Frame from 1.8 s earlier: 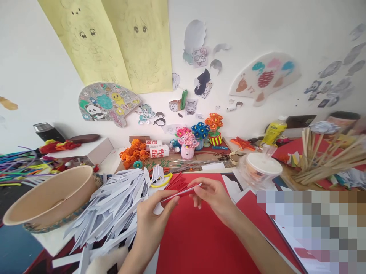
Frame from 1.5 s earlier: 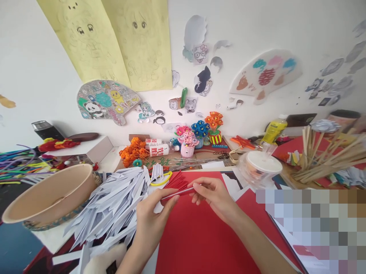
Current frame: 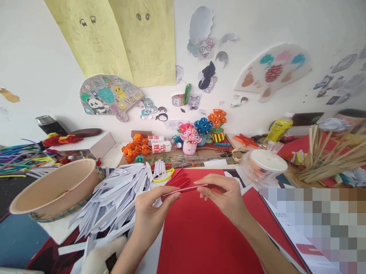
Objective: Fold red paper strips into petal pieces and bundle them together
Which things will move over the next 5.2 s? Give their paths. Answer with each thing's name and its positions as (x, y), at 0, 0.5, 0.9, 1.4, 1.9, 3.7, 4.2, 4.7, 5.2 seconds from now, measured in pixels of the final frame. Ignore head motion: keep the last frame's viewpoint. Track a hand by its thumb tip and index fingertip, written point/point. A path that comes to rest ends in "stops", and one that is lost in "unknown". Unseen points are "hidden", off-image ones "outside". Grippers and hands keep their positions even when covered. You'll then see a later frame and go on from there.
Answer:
stack of folded red and white paper strips: (185, 190) (185, 191) (187, 193) (188, 191) (188, 192) (272, 152) (365, 205) (360, 200) (357, 196)
left hand: (179, 193)/(180, 194) (180, 193)/(181, 196) (182, 196)/(181, 197) (181, 193)/(181, 199) (181, 195)/(181, 197) (173, 186)/(177, 186) (180, 191)/(183, 197) (184, 194)/(185, 203) (186, 197)/(187, 205)
right hand: (198, 188)/(195, 186) (192, 193)/(194, 196) (193, 195)/(197, 199) (193, 194)/(196, 195) (194, 195)/(193, 191) (254, 159)/(256, 158) (347, 209)/(362, 215) unknown

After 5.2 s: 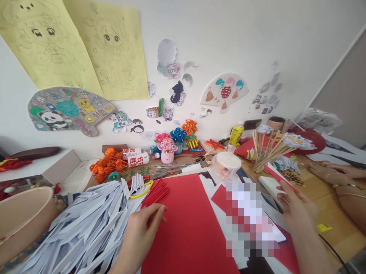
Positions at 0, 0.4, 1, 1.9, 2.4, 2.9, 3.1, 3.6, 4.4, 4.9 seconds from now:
stack of folded red and white paper strips: (283, 179) (281, 180) (249, 193) (181, 221) (181, 222) (183, 220) (183, 218) (173, 227) (179, 202) (178, 203)
left hand: (165, 208)/(167, 216) (166, 210)/(168, 219) (166, 210)/(168, 220) (176, 210)/(177, 211) (178, 211)/(176, 211) (179, 211)/(177, 212) (178, 215)/(174, 215) (172, 215)/(168, 223) (153, 207)/(153, 208) (147, 207)/(150, 209)

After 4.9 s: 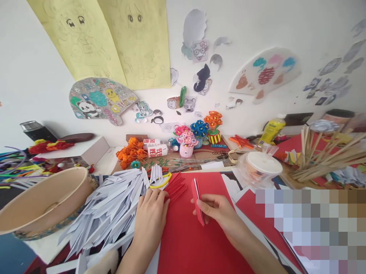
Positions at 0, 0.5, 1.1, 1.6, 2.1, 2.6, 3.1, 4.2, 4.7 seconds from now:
stack of folded red and white paper strips: (198, 202) (198, 201) (197, 202) (204, 194) (209, 193) (202, 197) (203, 206) (201, 205) (198, 206)
folded white paper strip: hidden hidden hidden (188, 180) (200, 191) (194, 196) (197, 205) (189, 205) (191, 210)
left hand: (165, 198)/(168, 200) (167, 196)/(167, 201) (161, 178)/(157, 181) (179, 189)/(179, 197) (194, 205)/(196, 212) (193, 195)/(193, 200) (193, 199)/(191, 212) (193, 199)/(190, 209) (190, 200)/(191, 211)
right hand: (197, 199)/(190, 205) (196, 199)/(192, 205) (194, 200)/(191, 207) (203, 190)/(198, 200) (204, 197)/(199, 199) (197, 205)/(193, 210) (201, 209)/(191, 214) (198, 207)/(191, 210) (196, 214)/(189, 212)

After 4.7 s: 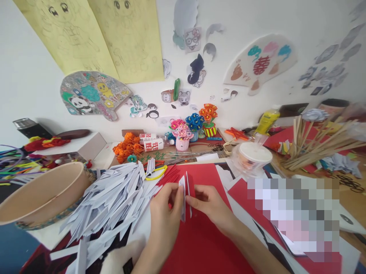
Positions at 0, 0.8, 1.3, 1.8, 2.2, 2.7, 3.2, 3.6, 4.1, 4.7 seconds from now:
stack of folded red and white paper strips: (189, 194) (195, 188) (197, 184) (197, 190) (193, 195) (192, 195) (196, 189) stops
folded white paper strip: (182, 198) (189, 192) (191, 190) (183, 194) (186, 199) (188, 199) (192, 192) stops
left hand: (182, 189)/(183, 199) (187, 202)/(195, 185) (192, 204)/(196, 187) (184, 191)/(183, 199) (186, 193)/(184, 195) (185, 192)/(181, 195) (169, 188)/(170, 188) (166, 186)/(168, 190) (166, 190)/(169, 189) (163, 190)/(167, 192)
right hand: (186, 200)/(181, 200) (189, 193)/(183, 191) (190, 187)/(186, 189) (192, 190)/(186, 193) (188, 198)/(182, 201) (187, 196)/(185, 202) (192, 188)/(195, 199) (192, 188)/(193, 197) (191, 188)/(194, 199) (190, 188)/(196, 199)

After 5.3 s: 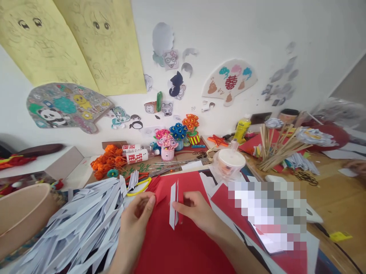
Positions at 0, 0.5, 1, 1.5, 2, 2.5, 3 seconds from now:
folded red paper strip: (157, 194) (169, 205) (170, 206) (172, 206) (179, 199) hidden hidden
left hand: (156, 197)/(155, 200) (169, 203)/(167, 205) (172, 205)/(165, 211) (173, 206)/(165, 214) (178, 218)/(178, 211) (169, 215)/(173, 208) (167, 215)/(172, 204)
right hand: (172, 204)/(175, 212) (169, 205)/(171, 212) (171, 212)/(170, 215) (169, 211)/(169, 212) (176, 206)/(175, 206) (174, 206)/(173, 199) (176, 197)/(168, 198)

